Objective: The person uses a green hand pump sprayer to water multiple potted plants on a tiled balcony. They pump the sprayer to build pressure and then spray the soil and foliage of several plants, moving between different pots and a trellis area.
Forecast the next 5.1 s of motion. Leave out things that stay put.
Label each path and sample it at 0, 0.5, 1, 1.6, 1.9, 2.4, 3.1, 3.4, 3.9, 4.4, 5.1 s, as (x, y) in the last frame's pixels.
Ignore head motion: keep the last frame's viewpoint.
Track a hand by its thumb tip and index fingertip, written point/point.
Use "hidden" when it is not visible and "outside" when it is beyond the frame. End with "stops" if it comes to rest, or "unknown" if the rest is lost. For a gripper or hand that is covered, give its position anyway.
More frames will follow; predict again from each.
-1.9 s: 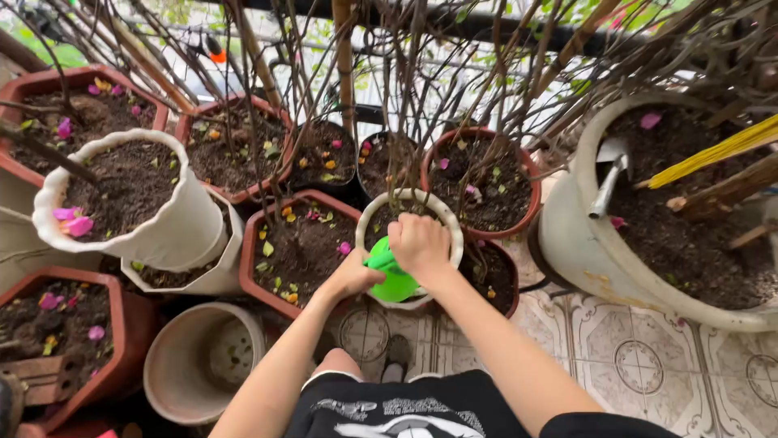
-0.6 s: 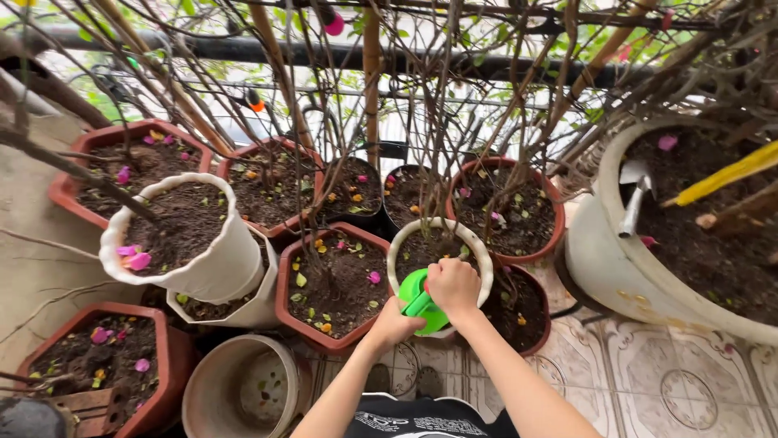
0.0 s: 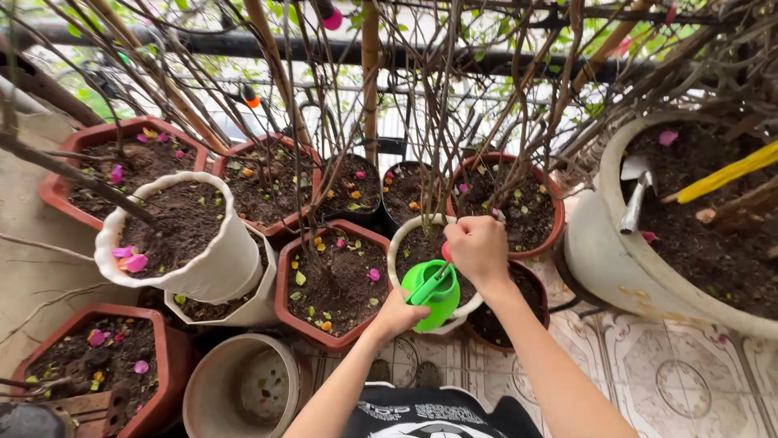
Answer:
green hand pump sprayer: (432, 292) (431, 302) (433, 294) (423, 303) (430, 301) (422, 299) (426, 301) (431, 305) (434, 304) (437, 310) (439, 308)
left hand: (429, 314)/(418, 320) (434, 320)/(423, 326) (434, 311)/(422, 284) (427, 326)/(418, 332) (430, 330)/(413, 336) (431, 335)/(420, 334) (436, 335)/(417, 340) (439, 331)/(427, 332) (443, 331)/(436, 327) (446, 336)/(430, 340) (458, 316)/(440, 328)
right hand: (452, 232)/(460, 253) (442, 262)/(448, 278) (456, 222)/(465, 244) (435, 269)/(436, 280) (444, 264)/(455, 284) (431, 282)/(436, 292) (433, 272)/(446, 294) (436, 270)/(448, 287) (451, 264)/(459, 281) (450, 270)/(466, 296) (447, 246)/(454, 260)

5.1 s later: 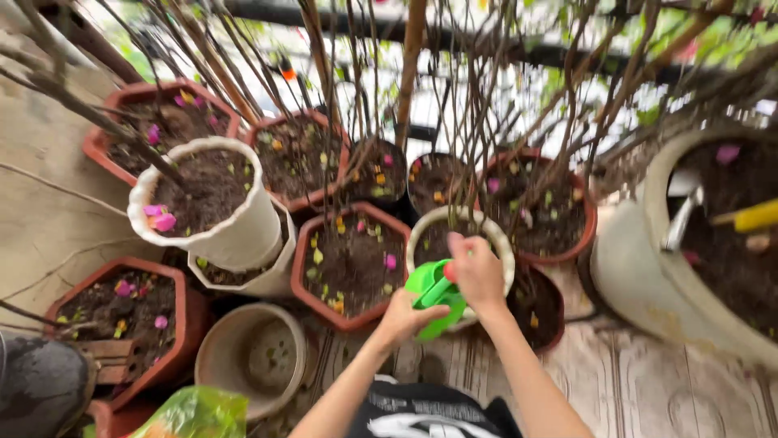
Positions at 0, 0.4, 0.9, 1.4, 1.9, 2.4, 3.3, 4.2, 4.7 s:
green hand pump sprayer: (435, 294) (397, 266) (326, 290) (216, 279) (284, 227) (398, 251) (329, 260) (240, 259) (315, 190)
left hand: (453, 305)/(434, 313) (391, 244)/(404, 276) (320, 272)/(336, 293) (221, 258)/(238, 288) (291, 206)/(302, 240) (414, 224)/(420, 266) (330, 247)/(349, 274) (228, 226)/(258, 247) (305, 143)/(325, 175)
right hand: (450, 234)/(457, 250) (440, 239)/(431, 262) (327, 280)/(322, 298) (209, 274)/(219, 286) (274, 212)/(288, 226) (403, 232)/(405, 248) (320, 257)/(334, 264) (197, 230)/(229, 245) (293, 150)/(311, 172)

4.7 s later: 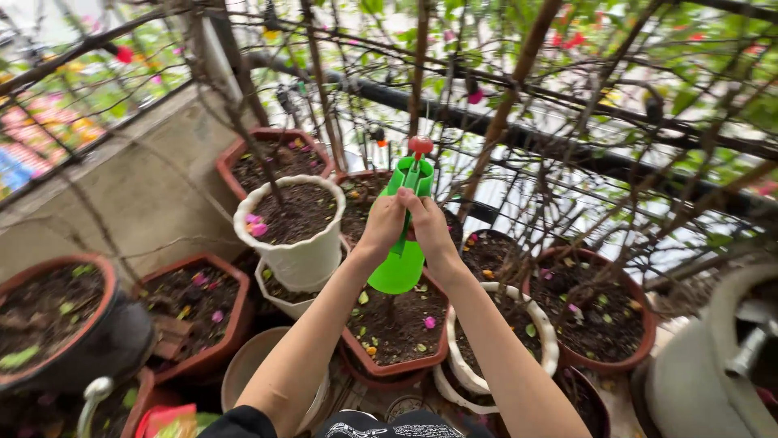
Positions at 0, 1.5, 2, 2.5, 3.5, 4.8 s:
green hand pump sprayer: (402, 226) (386, 201) (295, 226) (325, 210) (346, 157) (82, 223)
left hand: (403, 188)/(411, 217) (382, 142)/(393, 175) (282, 162)/(306, 197) (312, 148)/(331, 180) (335, 109)/(354, 144) (42, 153)/(105, 195)
right hand: (401, 189)/(405, 211) (374, 150)/(381, 169) (268, 174)/(286, 192) (301, 160)/(318, 180) (321, 108)/(333, 135) (47, 166)/(84, 189)

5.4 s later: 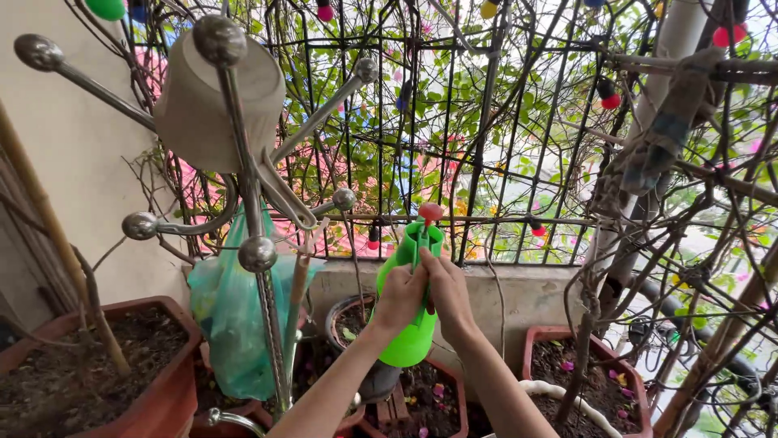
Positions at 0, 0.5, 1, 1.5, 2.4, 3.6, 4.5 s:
green hand pump sprayer: (408, 296) (405, 299) (404, 258) (421, 291) (457, 265) (552, 292) (552, 297)
left hand: (434, 259)/(429, 296) (428, 264)/(428, 298) (425, 226)/(425, 253) (441, 250)/(438, 275) (491, 227)/(474, 265) (323, 401)/(333, 402) (308, 399)/(313, 400)
right hand: (422, 254)/(420, 278) (421, 258)/(420, 278) (422, 213)/(417, 236) (433, 239)/(433, 256) (477, 211)/(472, 239) (606, 257)/(589, 261) (597, 246)/(592, 253)

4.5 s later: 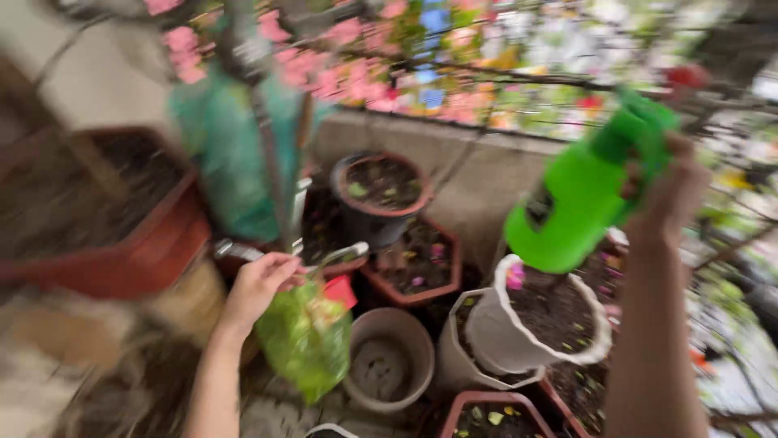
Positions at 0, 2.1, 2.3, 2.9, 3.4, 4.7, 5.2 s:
green hand pump sprayer: (583, 189) outside outside outside outside outside outside
left hand: (294, 265)/(299, 265) outside outside outside outside outside outside
right hand: (668, 133)/(657, 141) outside outside outside outside outside outside

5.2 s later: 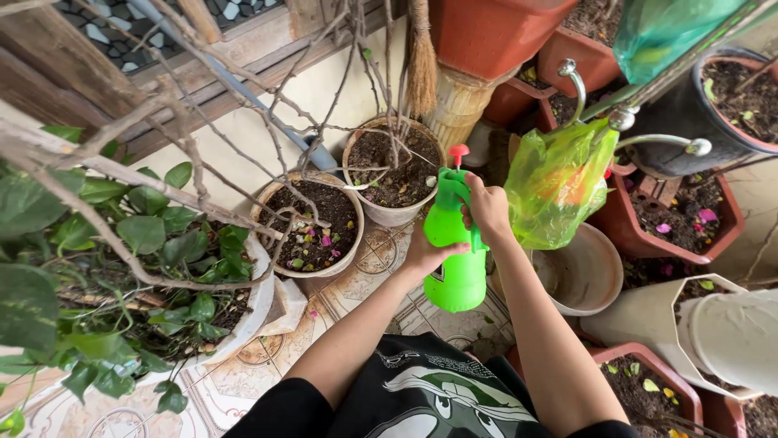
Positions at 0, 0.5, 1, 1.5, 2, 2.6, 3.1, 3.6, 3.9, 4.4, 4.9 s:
green hand pump sprayer: (453, 243) (438, 258) (431, 244) (435, 229) (458, 262) (493, 235) (515, 239) (520, 243) (519, 237) (519, 250) (492, 281)
left hand: (470, 249)/(456, 218) (456, 252)/(438, 233) (452, 240)/(429, 222) (456, 230)/(435, 209) (472, 257)/(454, 239) (516, 234)/(492, 207) (551, 235)/(510, 212) (551, 241)/(521, 218) (554, 234)/(517, 210) (547, 249)/(519, 223) (515, 280)/(495, 259)
right hand: (468, 175)/(463, 202) (432, 180)/(433, 208) (423, 170)/(423, 197) (433, 161)/(432, 188) (445, 188)/(445, 213) (496, 161)/(493, 186) (520, 167)/(516, 192) (528, 171)/(522, 196) (532, 166)/(525, 191) (537, 178)/(529, 203) (487, 212)/(485, 238)

